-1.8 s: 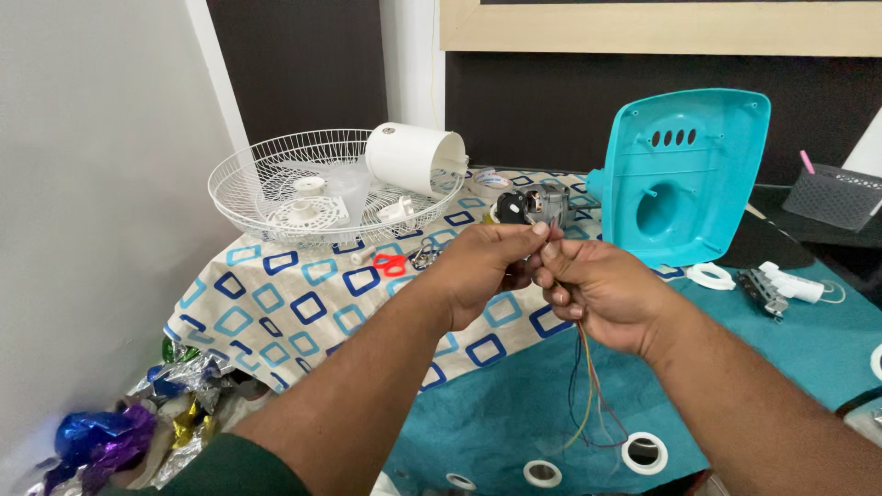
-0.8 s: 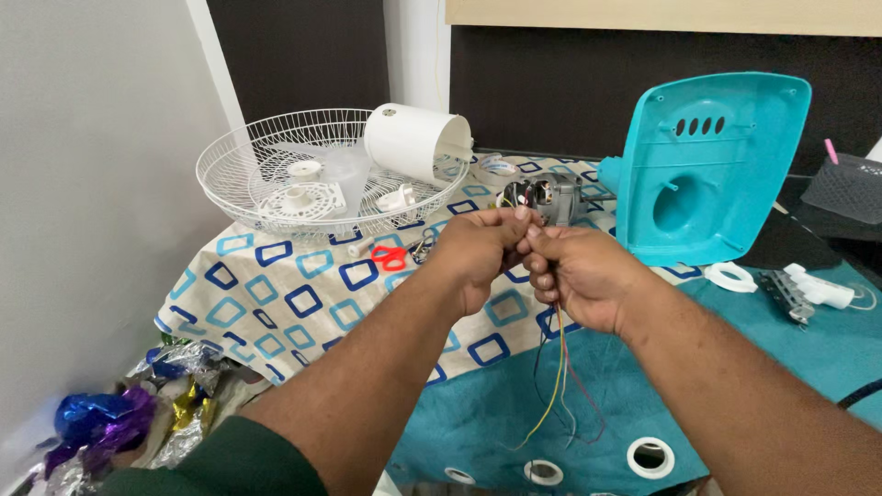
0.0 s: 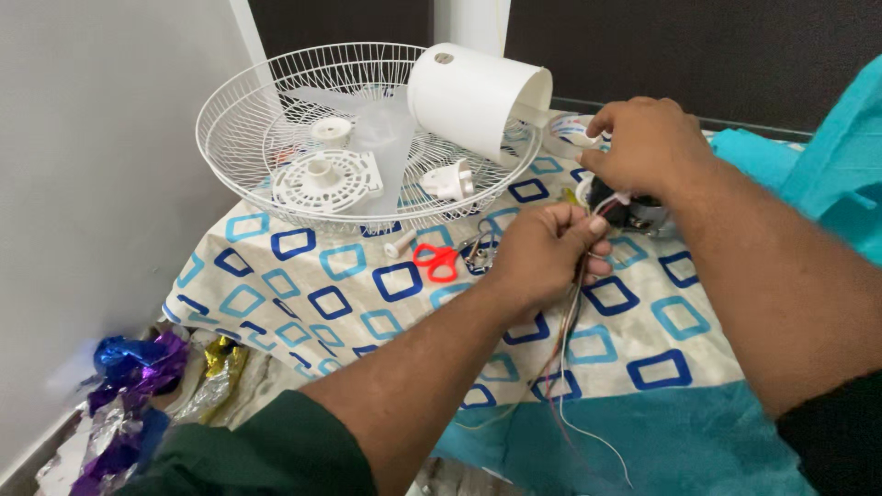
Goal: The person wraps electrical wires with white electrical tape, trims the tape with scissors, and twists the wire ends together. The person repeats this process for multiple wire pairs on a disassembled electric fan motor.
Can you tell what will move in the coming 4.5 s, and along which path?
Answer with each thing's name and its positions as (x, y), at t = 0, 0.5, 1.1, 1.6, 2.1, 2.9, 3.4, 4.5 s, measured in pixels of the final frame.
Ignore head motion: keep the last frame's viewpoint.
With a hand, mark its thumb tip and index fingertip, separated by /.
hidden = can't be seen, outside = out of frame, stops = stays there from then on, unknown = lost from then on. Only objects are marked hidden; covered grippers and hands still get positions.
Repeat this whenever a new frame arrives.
bundle of thin multicolored wires: (572, 306) (631, 339) (551, 324) (496, 326) (500, 343) (498, 337) (495, 342) (502, 344)
roll of white tape: (569, 135) (613, 130) (615, 92) (557, 220) (571, 249) (556, 273) (573, 238) (538, 265)
left hand: (603, 218)/(610, 236) (679, 267)/(677, 284) (578, 229)/(584, 248) (483, 205)/(489, 229) (573, 255)/(538, 247) (555, 242)/(534, 238) (541, 253)/(515, 240) (523, 231)/(509, 246)
right hand: (583, 161)/(595, 130) (618, 181)/(611, 167) (625, 103)/(637, 84) (598, 214)/(582, 190) (601, 208)/(596, 209) (551, 278)/(549, 236) (600, 217)/(617, 198) (547, 264)/(545, 242)

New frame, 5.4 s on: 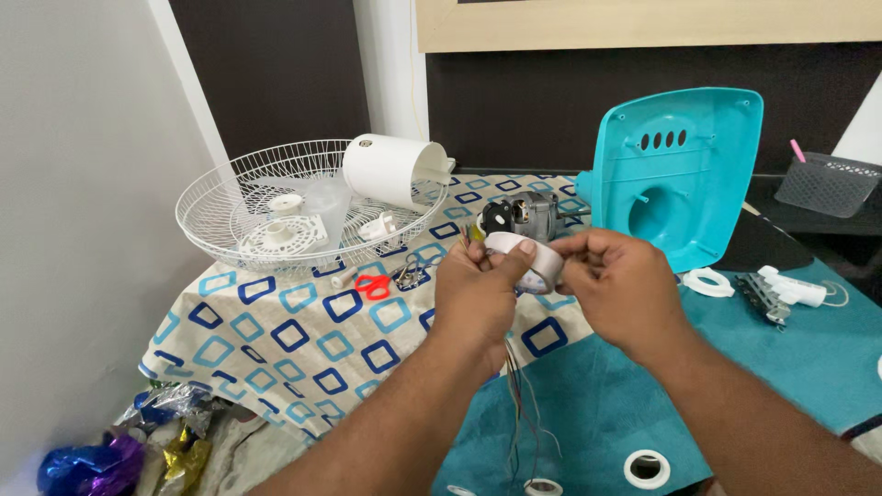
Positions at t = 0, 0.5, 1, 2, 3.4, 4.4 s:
bundle of thin multicolored wires: (511, 361) (484, 343) (527, 362) (504, 380) (513, 379) (501, 403)
roll of white tape: (524, 262) (496, 246) (570, 258) (546, 282) (539, 276) (539, 276)
left hand: (529, 239)/(499, 247) (463, 237)/(458, 258) (564, 259)/(549, 259) (528, 261)/(544, 283) (551, 268)/(569, 294) (550, 275)/(565, 286)
right hand: (561, 266)/(553, 253) (607, 254)/(610, 241) (659, 248)/(676, 219) (564, 263)/(546, 265) (590, 245)/(585, 253) (576, 277)/(569, 277)

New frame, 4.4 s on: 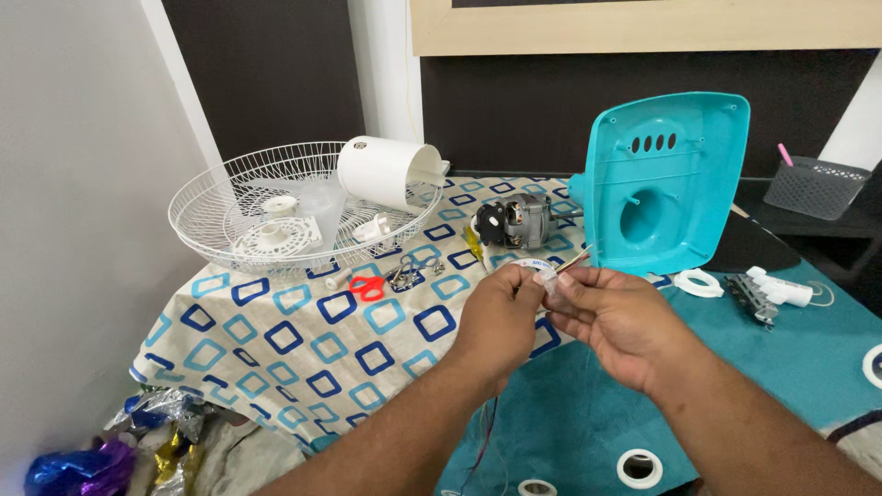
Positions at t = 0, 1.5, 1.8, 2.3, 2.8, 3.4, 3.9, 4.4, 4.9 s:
bundle of thin multicolored wires: (493, 404) (505, 369) (488, 369) (499, 372) (492, 369) (502, 385) (507, 361) (488, 394) (508, 379)
left hand: (541, 276)/(556, 287) (542, 273)/(543, 285) (550, 280)/(554, 293) (552, 279)/(548, 293) (546, 280)/(534, 283) (548, 278)/(548, 279) (548, 273)/(546, 279) (554, 279)/(555, 273) (541, 276)/(542, 276)

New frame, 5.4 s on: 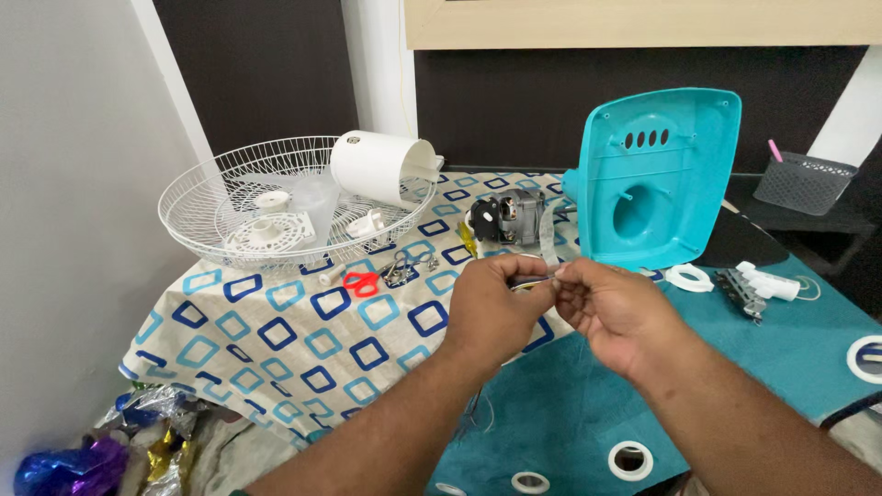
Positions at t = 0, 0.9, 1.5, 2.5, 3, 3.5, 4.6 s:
bundle of thin multicolored wires: (478, 397) (509, 366) (510, 366) (497, 387) (478, 365) (471, 367) (520, 288)
left hand: (551, 287)/(551, 276) (529, 278)/(525, 280) (540, 276)/(540, 273) (538, 261)/(545, 271) (533, 283)/(536, 292) (539, 304)/(532, 319) (530, 287)/(538, 302)
right hand: (565, 268)/(563, 272) (555, 278)/(549, 268) (556, 280)/(554, 272) (556, 267)/(549, 270) (573, 264)/(549, 284) (560, 305)/(553, 316) (548, 296)/(546, 302)

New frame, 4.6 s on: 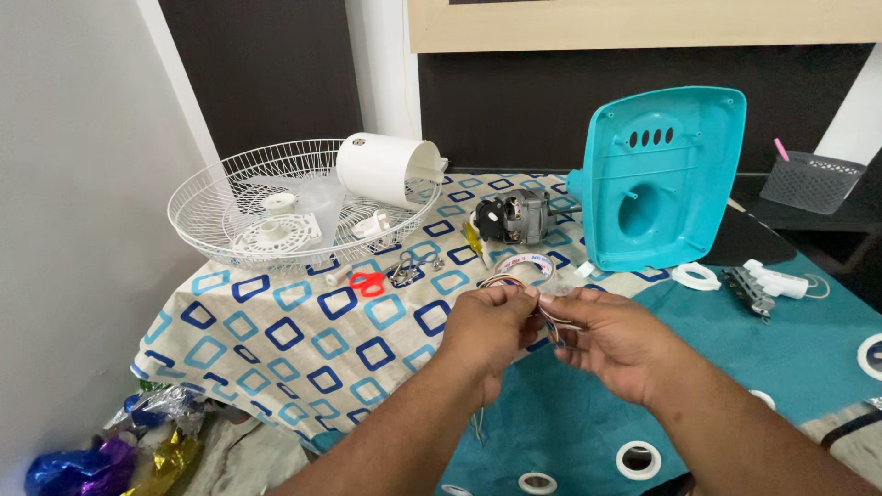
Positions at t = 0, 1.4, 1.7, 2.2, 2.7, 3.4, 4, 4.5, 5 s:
bundle of thin multicolored wires: (524, 289) (473, 267) (468, 268) (480, 265) (551, 248) (565, 247) (557, 243) (563, 248) (563, 251)
small red-handled scissors: (368, 284) (368, 284) (527, 280) (564, 296) (603, 285) (614, 283) (632, 329) (619, 309) (618, 303)
left hand: (535, 288)/(543, 303) (480, 264)/(487, 271) (474, 267)/(483, 273) (488, 263)/(503, 270) (566, 249)/(579, 257) (582, 250)/(593, 256) (576, 253)/(583, 261) (577, 262)/(582, 262) (583, 265)/(586, 266)
right hand: (552, 296)/(550, 303) (532, 331)/(537, 270) (536, 305)/(544, 293) (591, 291)/(576, 290) (622, 294)/(618, 285) (617, 300)/(624, 284) (627, 326)/(605, 334) (613, 301)/(603, 322) (609, 295)/(600, 315)

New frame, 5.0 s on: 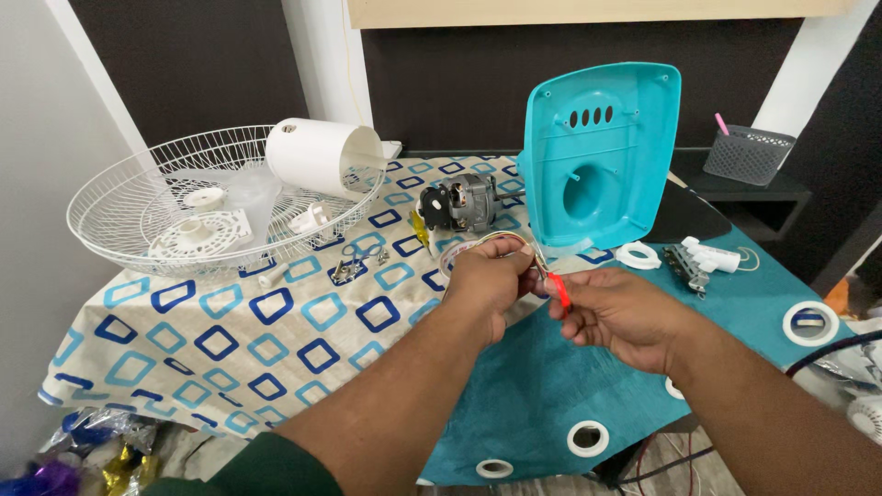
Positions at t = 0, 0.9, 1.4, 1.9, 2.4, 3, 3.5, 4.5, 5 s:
bundle of thin multicolored wires: (510, 236) (518, 238) (520, 247) (503, 238) (483, 249) (484, 253) (478, 263) (477, 276) (460, 257)
small red-handled scissors: (558, 289) (567, 297) (573, 295) (570, 294) (607, 291) (596, 301) (605, 299) (625, 293) hidden
left hand: (529, 249)/(533, 250) (536, 256)/(537, 260) (540, 265)/(544, 270) (517, 248)/(525, 252) (492, 255)/(498, 254) (498, 263)/(508, 257) (500, 271)/(499, 276) (478, 270)/(483, 283) (449, 245)/(460, 253)
right hand: (555, 279)/(548, 300) (555, 293)/(559, 309) (562, 285)/(569, 309) (559, 293)/(565, 295) (605, 301)/(625, 290) (610, 285)/(614, 278) (527, 257)/(518, 267) (519, 299)/(518, 303) (552, 256)/(525, 282)

